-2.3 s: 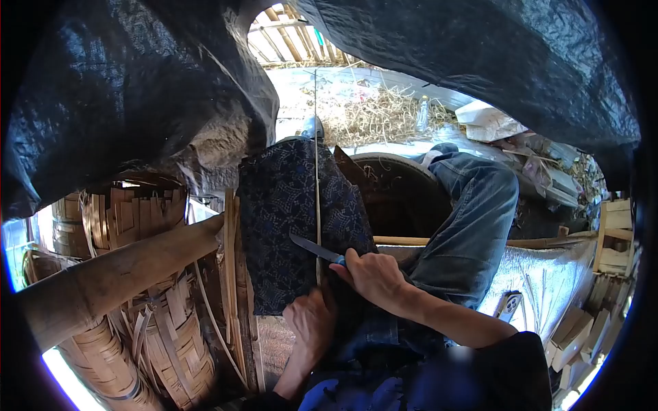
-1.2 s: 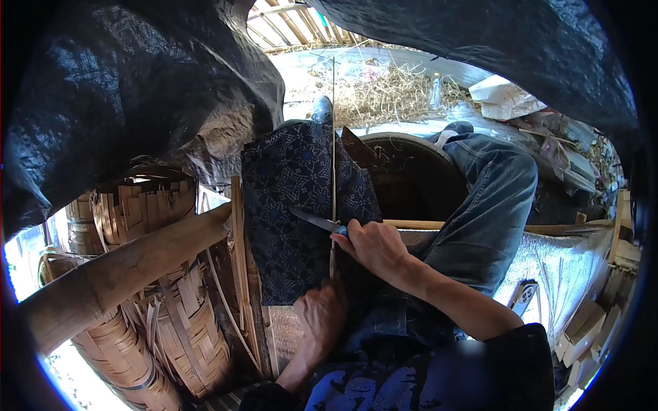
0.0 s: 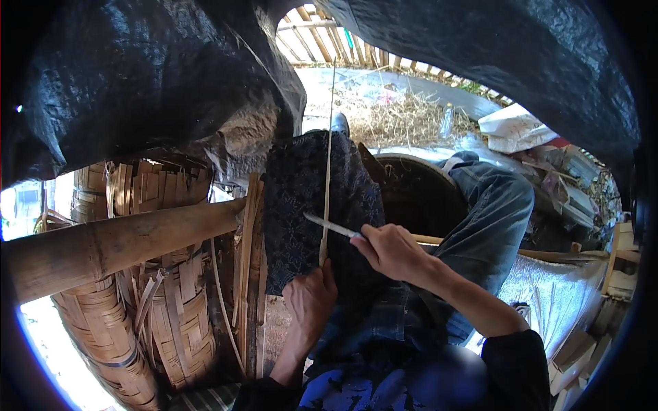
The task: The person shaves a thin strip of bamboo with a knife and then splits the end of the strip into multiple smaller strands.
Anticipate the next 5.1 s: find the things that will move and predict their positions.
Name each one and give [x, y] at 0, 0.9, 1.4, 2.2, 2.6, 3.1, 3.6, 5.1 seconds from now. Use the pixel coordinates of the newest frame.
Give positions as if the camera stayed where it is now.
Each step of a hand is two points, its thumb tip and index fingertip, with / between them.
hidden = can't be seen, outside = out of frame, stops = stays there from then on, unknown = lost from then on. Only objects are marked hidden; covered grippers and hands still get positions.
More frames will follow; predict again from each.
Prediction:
knife with blue handle: [341, 230] [348, 230] [336, 232] [332, 248] [339, 212] [338, 205] [332, 237] [335, 253]
long thin bamboo strip: [327, 190] [339, 204] [338, 206] [328, 211] [328, 218] [342, 212] [322, 202] [324, 210]
left hand: [328, 261]/[321, 285] [330, 272]/[326, 301] [331, 275]/[330, 300] [314, 267]/[313, 300] [318, 274]/[319, 300] [324, 267]/[337, 281] [321, 265]/[313, 272] [324, 265]/[330, 281]
right hand: [354, 236]/[370, 240] [361, 242]/[379, 249] [343, 245]/[365, 250] [347, 259]/[367, 265] [346, 229]/[367, 237] [353, 213]/[368, 235] [341, 247]/[367, 253] [346, 262]/[372, 264]

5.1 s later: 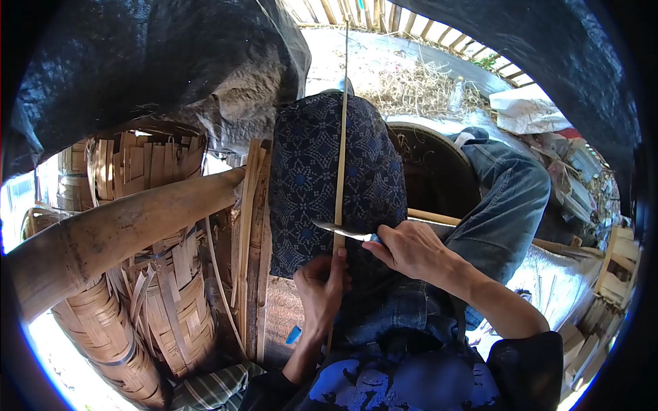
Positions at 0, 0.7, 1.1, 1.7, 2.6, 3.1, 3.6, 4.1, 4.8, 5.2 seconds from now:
knife with blue handle: [353, 234] [353, 163] [347, 210] [346, 121] [352, 237] [348, 170] [388, 136] [365, 208] [362, 91] [355, 205]
long thin bamboo strip: [340, 185] [337, 178] [336, 182] [336, 181] [343, 181] [346, 186] [354, 182] [357, 184] [342, 185] [346, 173]
left hand: [341, 250]/[346, 266] [328, 255]/[340, 276] [317, 256]/[330, 281] [334, 266]/[334, 293] [321, 256]/[335, 284] [337, 265]/[346, 291] [352, 264]/[343, 289] [356, 254]/[347, 275] [338, 270]/[339, 294] [345, 244]/[338, 266]
right hand: [366, 246]/[393, 247] [374, 177]/[385, 196] [361, 221]/[386, 223] [357, 134]/[377, 152] [366, 250]/[392, 248] [360, 184]/[382, 195] [402, 149]/[410, 177] [378, 222]/[399, 230] [375, 106]/[382, 120] [370, 216]/[395, 219]

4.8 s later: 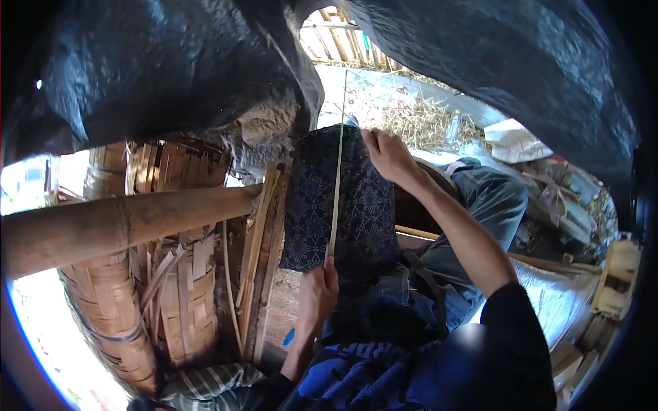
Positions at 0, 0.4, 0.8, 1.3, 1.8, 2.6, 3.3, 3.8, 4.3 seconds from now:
knife with blue handle: [355, 124] [345, 210] [339, 205] [356, 193] [374, 178] [348, 185] [346, 211] [365, 132] [351, 198]
left hand: [329, 260]/[329, 281] [336, 241]/[330, 259] [337, 242]/[331, 259] [336, 253]/[337, 276] [336, 249]/[334, 273] [325, 243]/[330, 274] [329, 238]/[332, 270] [326, 253]/[331, 280] [317, 240]/[316, 264]
right hand: [364, 136]/[370, 147] [355, 218]/[376, 222] [347, 211]/[369, 218] [355, 124]/[364, 133] [386, 186]/[398, 201] [360, 196]/[375, 211] [351, 219]/[373, 227] [368, 147]/[378, 167] [360, 211]/[377, 216]

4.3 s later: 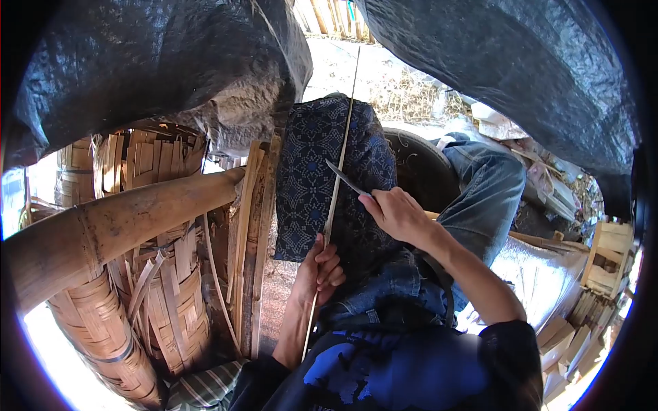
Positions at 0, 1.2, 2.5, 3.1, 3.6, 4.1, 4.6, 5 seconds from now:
knife with blue handle: [351, 184] [346, 176] [358, 193] [363, 205] [364, 232] [380, 244] [399, 186] [401, 207]
long thin bamboo strip: [335, 190] [336, 184] [349, 186] [355, 186] [361, 199] [363, 197] [363, 189] [354, 177]
short bamboo sliver: hidden hidden hidden hidden hidden [373, 188] [418, 199] [415, 238]
left hand: [316, 234]/[318, 262] [311, 232]/[311, 259] [323, 237]/[320, 262] [329, 243]/[335, 265] [336, 261]/[343, 279] [345, 255]/[353, 271] [345, 238]/[358, 255] [340, 215]/[353, 229]
right hand: [363, 199]/[379, 203] [363, 173]/[368, 177] [369, 198]/[377, 208] [378, 202]/[382, 212] [376, 236]/[386, 238] [377, 248]/[392, 243] [406, 201]/[394, 211] [390, 221]/[384, 231]

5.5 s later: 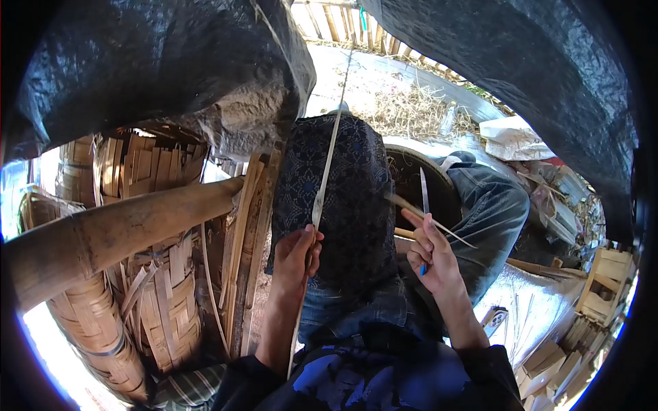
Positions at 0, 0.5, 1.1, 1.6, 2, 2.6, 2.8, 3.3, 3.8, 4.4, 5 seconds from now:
knife with blue handle: [426, 206] [355, 201] [350, 218] [347, 226] [346, 223] [344, 222] [336, 197] [350, 207] [343, 205] [342, 225] [333, 224]
long thin bamboo strip: [322, 191] [330, 191] [331, 195] [333, 195] [334, 197] [336, 196] [339, 192] [340, 200] [341, 195] [328, 198] [318, 183]
left hand: [307, 224]/[319, 238] [320, 237]/[326, 248] [314, 233]/[326, 241] [317, 246]/[330, 249] [314, 240]/[330, 246] [330, 241]/[338, 246] [331, 243]/[341, 247] [323, 252]/[334, 256] [335, 250]/[336, 255] [307, 248]/[321, 257] [305, 250]/[319, 257]
right hand: [432, 219]/[412, 224] [371, 207]/[376, 217] [366, 225]/[383, 231] [357, 238]/[377, 236] [360, 237]/[377, 239] [354, 236]/[374, 239] [348, 214]/[367, 220] [368, 221]/[383, 227] [356, 222]/[374, 228] [357, 234]/[375, 237] [342, 235]/[365, 234]

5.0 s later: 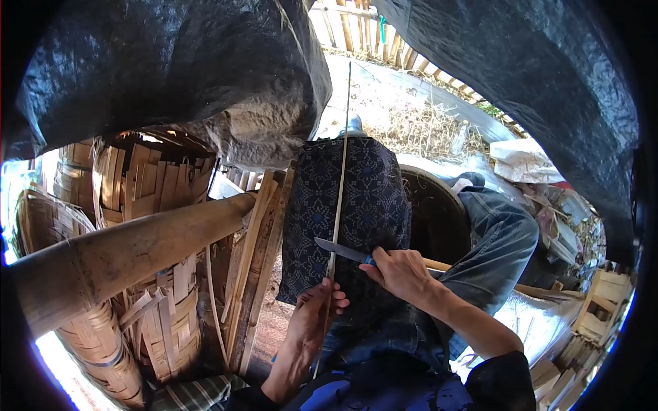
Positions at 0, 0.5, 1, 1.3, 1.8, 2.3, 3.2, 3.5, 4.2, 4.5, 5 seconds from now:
knife with blue handle: [352, 254] [364, 258] [364, 261] [353, 251] [355, 248] [357, 233] [355, 244] [349, 222] [371, 220] [354, 276] [366, 189]
long thin bamboo strip: [338, 211] [352, 239] [366, 243] [360, 232] [360, 238] [356, 243] [351, 240] [341, 238] [348, 240] [350, 243] [352, 248]
left hand: [322, 280]/[336, 286] [330, 277]/[351, 298] [342, 282]/[353, 307] [337, 282]/[345, 308] [330, 283]/[342, 311] [336, 285]/[345, 313] [327, 288]/[331, 318] [317, 288]/[319, 316] [321, 293]/[326, 323] [323, 293]/[330, 322] [329, 310]/[335, 338]
right hand: [360, 265]/[383, 264] [381, 271]/[397, 275] [376, 278]/[393, 282] [366, 265]/[386, 268] [365, 268]/[386, 271] [371, 249]/[387, 256] [363, 267]/[382, 271] [362, 228]/[383, 234] [389, 237]/[394, 246] [368, 288]/[386, 286] [378, 209]/[387, 217]

